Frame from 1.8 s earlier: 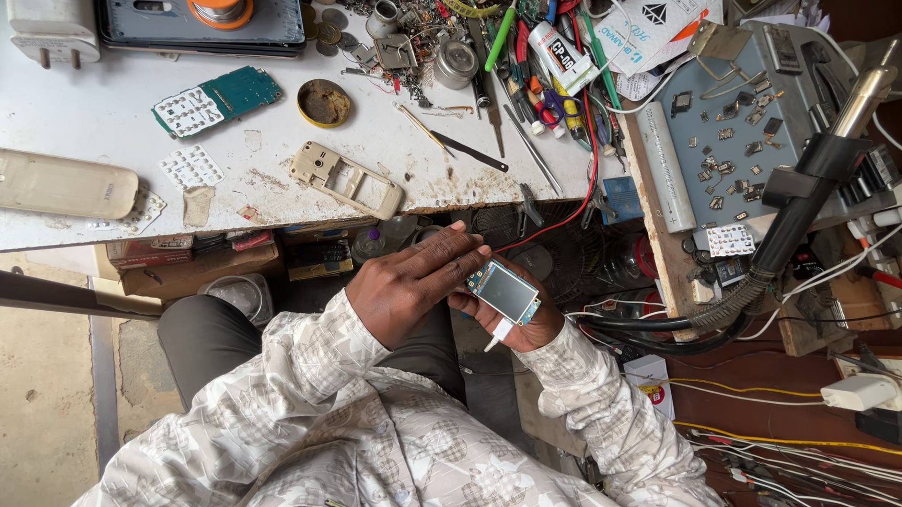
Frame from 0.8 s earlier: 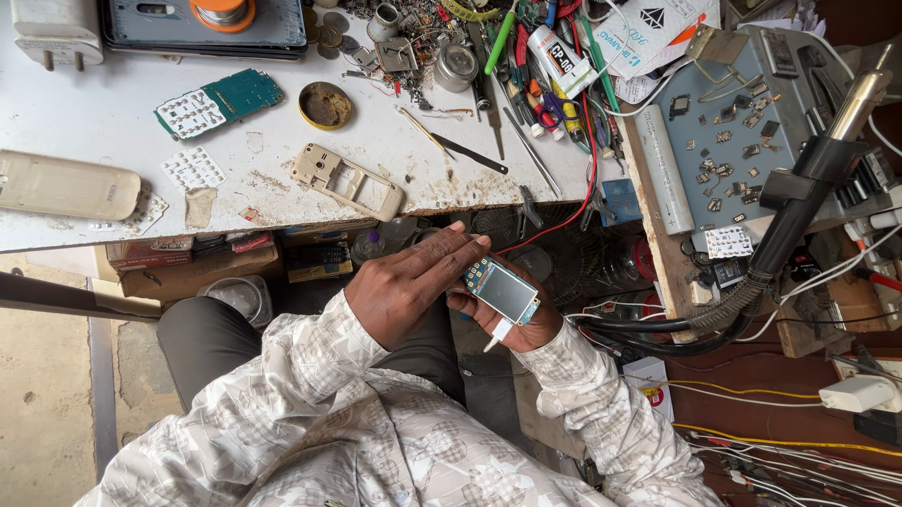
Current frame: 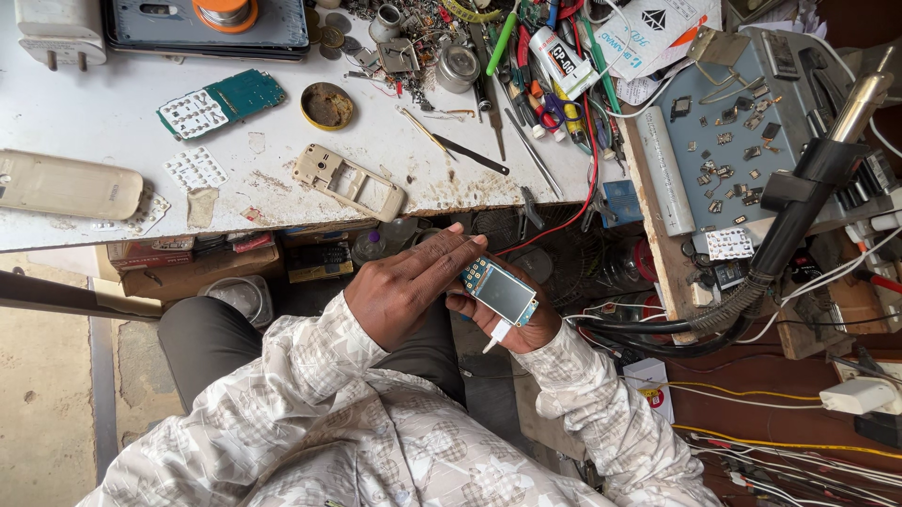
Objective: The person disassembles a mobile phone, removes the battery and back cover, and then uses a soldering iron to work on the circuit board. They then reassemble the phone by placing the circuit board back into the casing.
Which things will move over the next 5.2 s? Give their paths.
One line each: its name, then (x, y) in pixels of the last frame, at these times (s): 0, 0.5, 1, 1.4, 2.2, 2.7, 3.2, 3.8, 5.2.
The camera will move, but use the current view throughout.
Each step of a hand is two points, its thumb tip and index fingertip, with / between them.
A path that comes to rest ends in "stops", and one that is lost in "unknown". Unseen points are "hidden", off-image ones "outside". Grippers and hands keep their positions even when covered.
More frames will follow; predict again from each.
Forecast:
teal phone circuit board with screen: (499, 290) (497, 289) (496, 289) (496, 292) (503, 289) (529, 300) (536, 311) (533, 306) (528, 300)
white charging cable: (498, 334) (496, 334) (495, 333) (495, 337) (501, 333) (528, 345) (531, 356) (530, 351) (527, 345)
left hand: (434, 285)/(478, 239) (430, 284)/(476, 237) (430, 283)/(472, 235) (431, 287)/(475, 239) (434, 283)/(481, 236) (470, 308)/(515, 249) (477, 319)/(528, 251) (473, 315)/(522, 248) (475, 310)/(516, 240)
right hand: (513, 286)/(468, 255) (516, 289)/(466, 256) (515, 290)/(464, 254) (516, 293)/(465, 257) (515, 281)/(469, 256) (542, 287)/(501, 266) (536, 293)/(506, 281) (533, 283)/(498, 270) (535, 287)/(492, 264)

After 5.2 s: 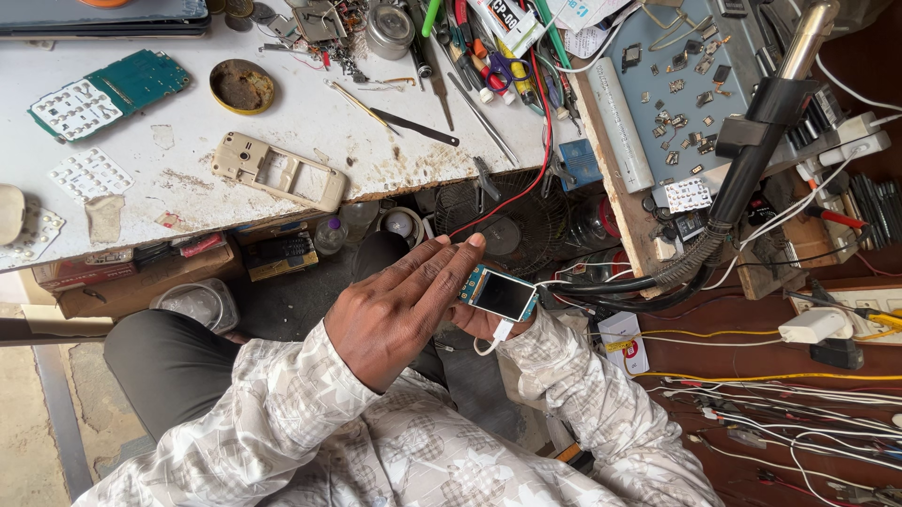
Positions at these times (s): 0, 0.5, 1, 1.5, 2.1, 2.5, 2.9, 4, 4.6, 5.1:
teal phone circuit board with screen: (496, 292) (493, 291) (486, 290) (435, 297) (404, 285) (384, 268) (424, 284) (416, 294) (388, 301) (382, 288)
black phone battery: hidden hidden hidden hidden (376, 172) (402, 154) stops
white charging cable: (500, 334) (493, 335) (484, 338) (435, 353) (464, 330) (412, 291) (465, 297) (535, 316) stops
long metal tweezers: (482, 120) (482, 120) (482, 120) (482, 120) (482, 120) (482, 120) (482, 120) (482, 120) (482, 120) (564, 149)
left hand: (440, 312)/(475, 237) (429, 313)/(472, 241) (418, 314)/(465, 255) (388, 296)/(428, 257) (384, 302)/(390, 249) (378, 304)/(364, 243) (412, 316)/(403, 261) (420, 326)/(420, 255) (354, 289)/(387, 246) (349, 271)/(372, 233)
right hand: (503, 273)/(458, 254) (491, 265)/(464, 258) (485, 260)/(451, 255) (457, 291)/(407, 252) (395, 191)/(378, 111) (430, 272)/(440, 242) (442, 299)/(457, 286) (481, 353)/(482, 339) (507, 138)/(524, 103) (534, 169)/(537, 151)

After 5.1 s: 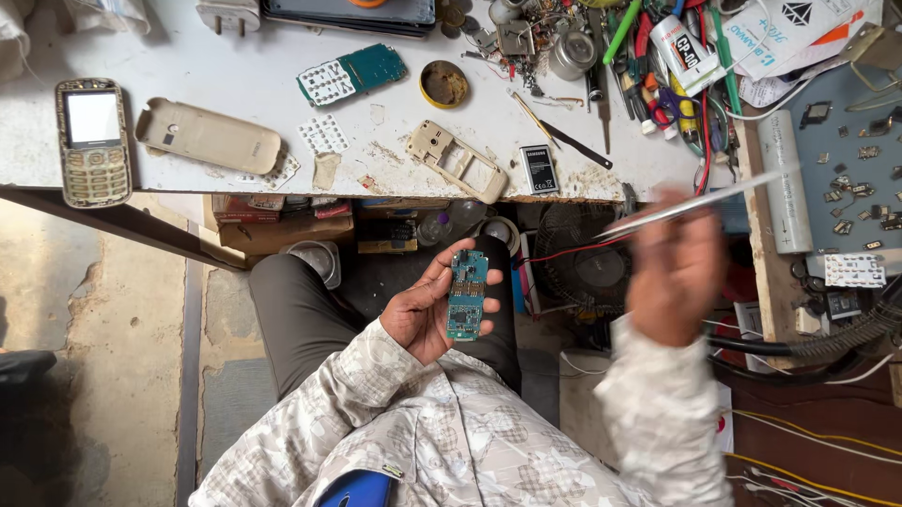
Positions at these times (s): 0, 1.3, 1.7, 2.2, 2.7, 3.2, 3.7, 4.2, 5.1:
teal phone circuit board with screen: (467, 294) (461, 301) (463, 301) (464, 302) (460, 273) (467, 263) (521, 261) (464, 277) (385, 259)
long metal tweezers: (695, 201) (511, 276) (518, 271) (511, 278) (554, 260) (515, 285) (538, 291) (581, 272) (659, 152)
left hand: (442, 270)/(470, 240) (441, 269)/(468, 244) (443, 267)/(472, 243) (443, 269)/(469, 245) (446, 269)/(454, 225) (458, 286)/(463, 236) (476, 316)/(454, 233) (428, 281)/(429, 255) (367, 249)/(367, 208)
right hand: (654, 215)/(660, 197) (483, 274)/(487, 265) (488, 272)/(493, 262) (480, 276)/(484, 266) (518, 273)/(507, 272) (478, 293)/(486, 272) (527, 296)/(525, 232) (547, 297)/(552, 261) (531, 125)/(550, 99)

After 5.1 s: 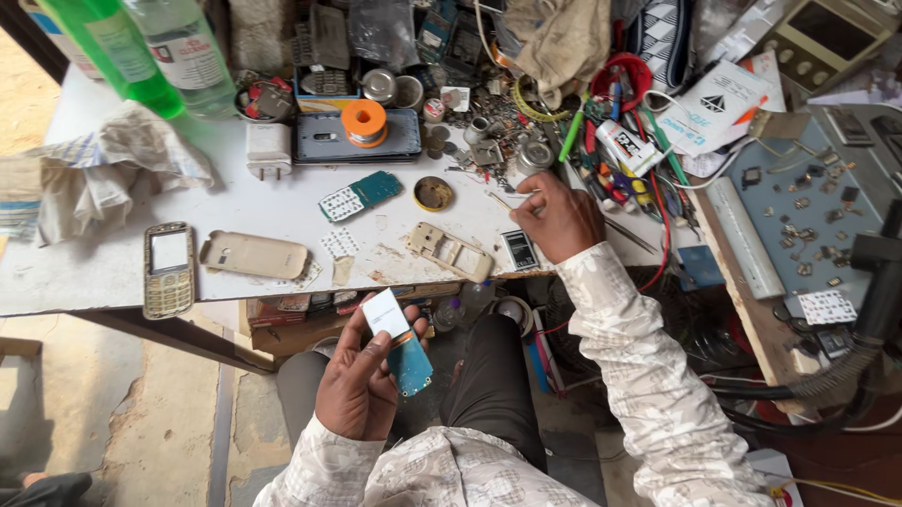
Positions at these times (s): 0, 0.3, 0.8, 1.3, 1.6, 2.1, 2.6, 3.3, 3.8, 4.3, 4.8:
teal phone circuit board with screen: (399, 342) (395, 296) (393, 210) (400, 206) (401, 205) (410, 198) (415, 196) (421, 194) stops
thin wooden stick: (503, 201) (531, 158) (456, 167) (448, 169) (462, 155) (482, 154) (443, 177) (492, 181) hidden hidden hidden
left hand: (382, 334)/(380, 299) (385, 303)/(361, 247) (391, 218)/(355, 169) (399, 218)/(368, 165) (402, 222)/(366, 165) (414, 225)/(377, 152) (417, 224)/(381, 148) (414, 219)/(403, 159) (416, 209)/(400, 153) stops
right hand: (514, 213)/(526, 191) (537, 168)/(525, 156) (453, 173)/(454, 164) (452, 171)/(446, 163) (464, 159)/(459, 150) (483, 157)/(481, 149) (450, 174)/(449, 169) (499, 195)/(500, 173) (480, 199)/(445, 176) (478, 208)/(423, 190) (479, 202)/(426, 191)

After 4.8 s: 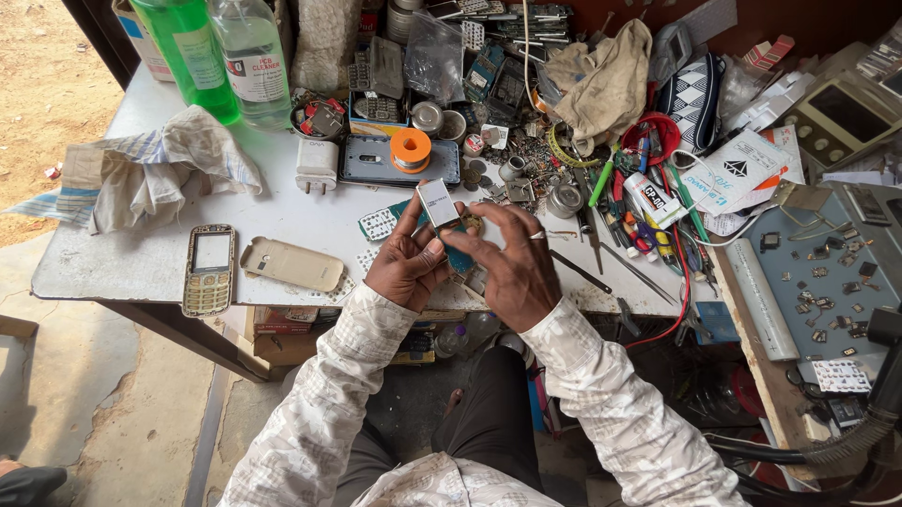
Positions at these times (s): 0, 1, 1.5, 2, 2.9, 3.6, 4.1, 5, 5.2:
teal phone circuit board with screen: (448, 227) hidden hidden hidden (509, 196) (507, 198) (505, 195) stops
yellow soldering iron: hidden outside outside outside (597, 310) (581, 297) (577, 296) stops
left hand: (440, 246)/(423, 186) (451, 258)/(452, 218) unknown
right hand: (497, 245)/(450, 230) outside outside outside (574, 300)/(604, 293) (556, 293)/(583, 282) (554, 293)/(578, 283) stops

